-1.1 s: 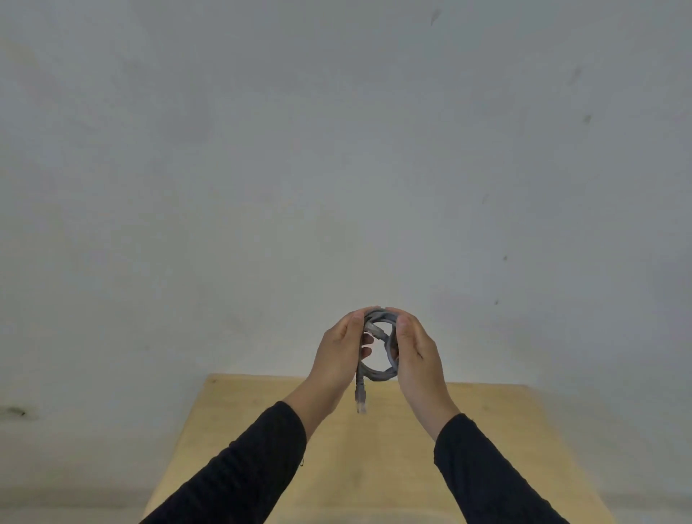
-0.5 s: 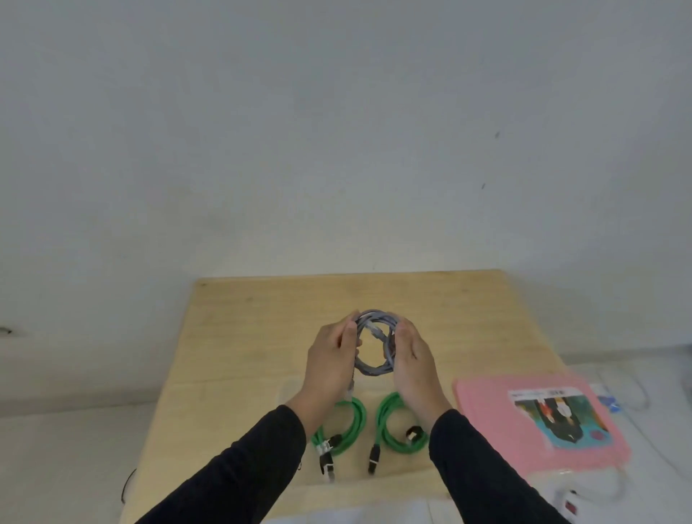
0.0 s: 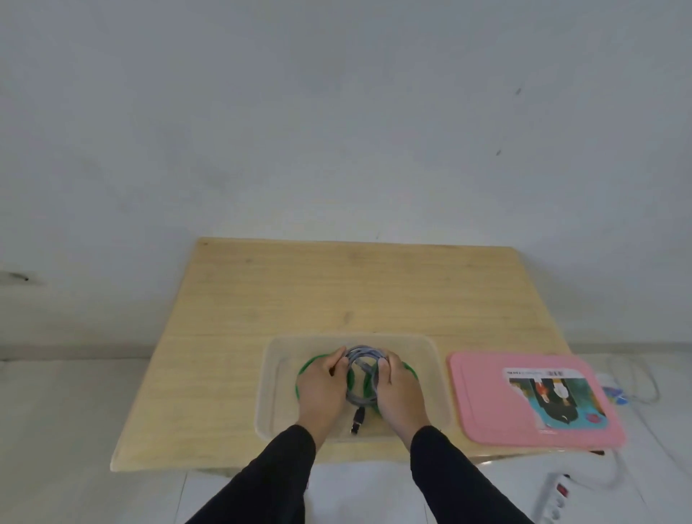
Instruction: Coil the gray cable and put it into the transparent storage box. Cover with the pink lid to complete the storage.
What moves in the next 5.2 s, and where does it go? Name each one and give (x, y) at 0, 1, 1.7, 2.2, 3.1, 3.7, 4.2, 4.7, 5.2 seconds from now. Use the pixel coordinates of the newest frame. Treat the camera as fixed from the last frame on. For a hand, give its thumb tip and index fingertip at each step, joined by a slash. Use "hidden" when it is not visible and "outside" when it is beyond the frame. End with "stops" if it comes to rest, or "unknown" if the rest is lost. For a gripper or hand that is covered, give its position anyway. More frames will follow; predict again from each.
coiled gray cable: (364, 375) (362, 374) (343, 378) (343, 378) (343, 378) hidden hidden hidden hidden
pink lid with cartoon sticker: (534, 399) (534, 399) (534, 399) (534, 399) (562, 365) (382, 385) (356, 383) (353, 391) (353, 393)
transparent storage box: (355, 387) (355, 387) (355, 387) (355, 387) (355, 387) (355, 387) (355, 387) (355, 387) (353, 434)
left hand: (341, 353)/(344, 342) (349, 391)/(342, 369) (420, 369)/(419, 354) (469, 399)/(461, 380) (495, 364)/(475, 338) (300, 386)/(285, 357) (274, 381)/(268, 354) (275, 388)/(268, 360) (272, 392)/(269, 362)
right hand: (383, 356)/(378, 351) (378, 373)/(385, 363) (460, 359)/(457, 343) (583, 396)/(575, 386) (617, 373)/(613, 352) (449, 386)/(452, 360) (422, 386)/(429, 361) (421, 401)/(428, 376) (425, 405)/(424, 375)

